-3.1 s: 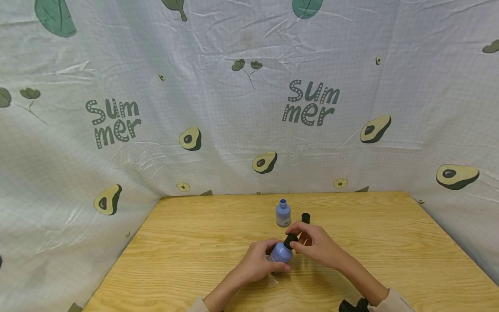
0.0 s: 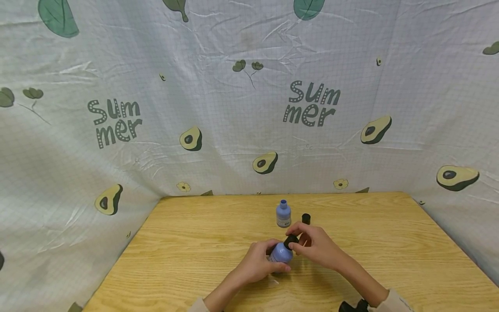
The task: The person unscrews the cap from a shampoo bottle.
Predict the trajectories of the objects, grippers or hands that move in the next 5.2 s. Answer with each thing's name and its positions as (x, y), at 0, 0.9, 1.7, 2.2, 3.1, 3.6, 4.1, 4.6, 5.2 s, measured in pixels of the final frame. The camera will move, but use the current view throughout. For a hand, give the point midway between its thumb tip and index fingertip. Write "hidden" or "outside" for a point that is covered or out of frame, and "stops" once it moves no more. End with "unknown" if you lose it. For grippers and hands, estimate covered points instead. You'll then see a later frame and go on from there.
blue shampoo bottle: (281, 256) (281, 256) (281, 256) (281, 256) (280, 255) (279, 255) (267, 241) (250, 223) (242, 214)
black bottle cap: (291, 242) (291, 241) (291, 242) (291, 242) (298, 234) (301, 231) (302, 232) (301, 233) (300, 235)
left hand: (286, 256) (287, 257) (286, 257) (287, 257) (285, 256) (283, 255) (270, 238) (251, 219) (242, 210)
right hand: (283, 240) (283, 239) (285, 239) (286, 241) (293, 234) (296, 231) (297, 231) (295, 233) (295, 235)

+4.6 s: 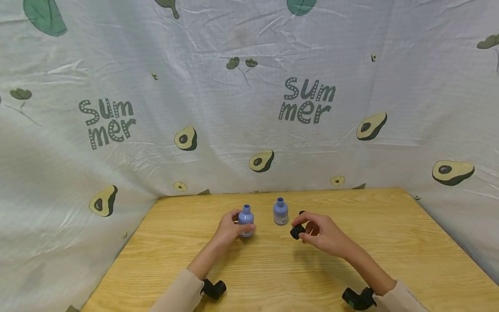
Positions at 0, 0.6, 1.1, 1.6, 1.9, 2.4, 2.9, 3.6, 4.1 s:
blue shampoo bottle: (246, 222) (239, 213) (239, 212) (237, 211) stops
black bottle cap: (297, 231) (296, 233) (296, 235) (295, 236) (293, 235) (275, 225) (252, 214) stops
left hand: (247, 218) (238, 209) (240, 209) (237, 208) (236, 209) (234, 212) stops
right hand: (292, 231) (291, 233) (290, 235) (289, 236) (289, 233) (268, 224) (245, 213) (247, 214) (248, 216)

